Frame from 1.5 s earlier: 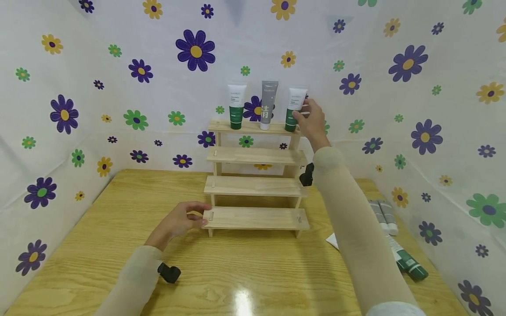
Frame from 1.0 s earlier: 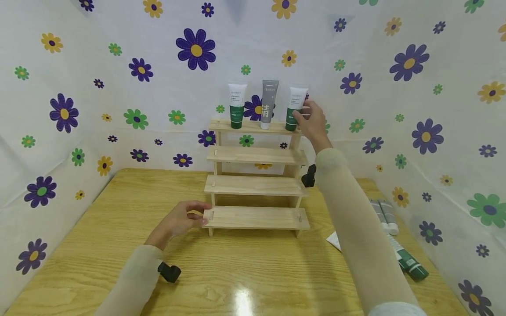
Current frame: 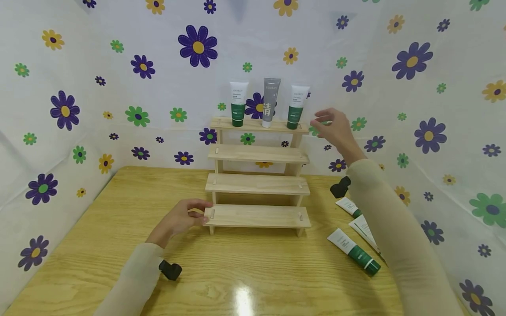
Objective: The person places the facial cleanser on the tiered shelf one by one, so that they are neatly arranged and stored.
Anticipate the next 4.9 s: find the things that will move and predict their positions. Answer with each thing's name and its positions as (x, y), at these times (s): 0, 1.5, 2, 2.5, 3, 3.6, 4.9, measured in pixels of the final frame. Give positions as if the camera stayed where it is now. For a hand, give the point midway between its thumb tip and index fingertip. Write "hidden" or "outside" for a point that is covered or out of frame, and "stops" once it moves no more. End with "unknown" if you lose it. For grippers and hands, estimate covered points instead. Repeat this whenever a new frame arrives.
white and green cleanser tube: (353, 251) (353, 251) (353, 251) (353, 251) (353, 251) (353, 251) (340, 264)
right hand: (313, 119) (331, 174) (335, 188) (338, 200) (343, 215) (349, 232) (339, 238)

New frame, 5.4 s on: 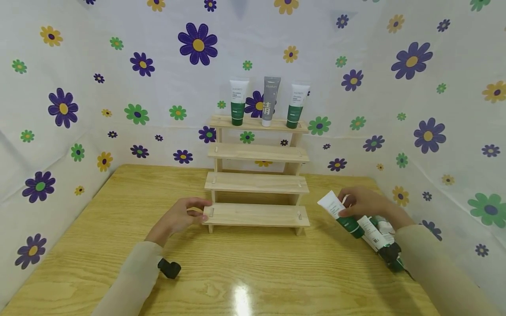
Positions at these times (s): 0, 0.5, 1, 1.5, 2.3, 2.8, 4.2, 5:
white and green cleanser tube: (340, 214) (333, 192) (324, 177) (311, 165) (294, 153) (283, 144) (254, 132) (253, 132)
right hand: (336, 209) (330, 188) (322, 172) (312, 161) (295, 148) (286, 139) (259, 128) (259, 128)

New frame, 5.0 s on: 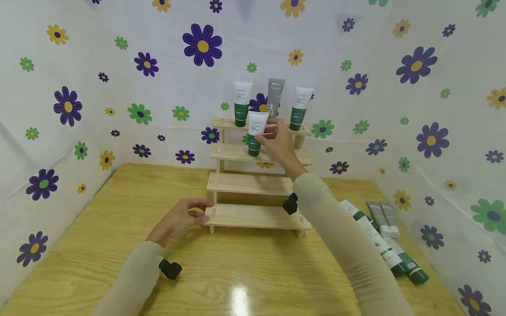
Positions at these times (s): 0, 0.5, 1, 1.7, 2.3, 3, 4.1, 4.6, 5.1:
white and green cleanser tube: (356, 212) (356, 212) (356, 212) (356, 212) (356, 212) (353, 212) (350, 181) (337, 159) (321, 146)
right hand: (262, 130) (305, 136) (338, 158) (355, 193) (359, 209) (356, 212) (349, 180) (335, 157) (320, 144)

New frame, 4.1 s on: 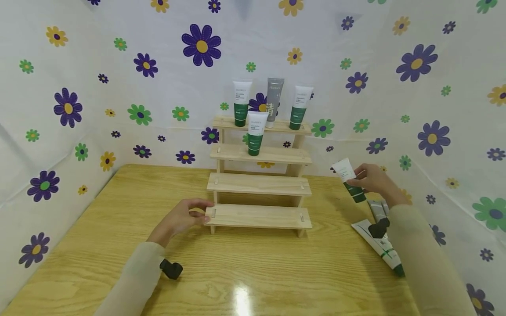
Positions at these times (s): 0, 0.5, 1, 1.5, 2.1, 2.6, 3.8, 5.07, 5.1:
white and green cleanser tube: (349, 180) (335, 158) (319, 144) (309, 141) (293, 139) (287, 136) stops
right hand: (349, 179) (335, 156) (320, 143) (311, 140) (296, 137) (290, 135) (288, 137) (318, 146) (320, 146)

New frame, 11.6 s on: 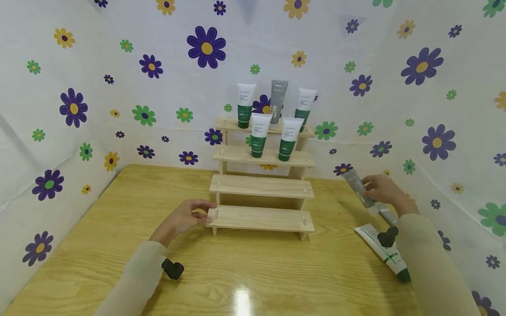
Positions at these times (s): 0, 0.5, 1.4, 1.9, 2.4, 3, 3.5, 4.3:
grey cleanser tube: (361, 190) (352, 183) (340, 173) (332, 172) (324, 171) (313, 167) (301, 165) (281, 163)
right hand: (359, 188) (352, 182) (339, 173) (331, 170) (323, 169) (314, 164) (301, 163) (284, 161)

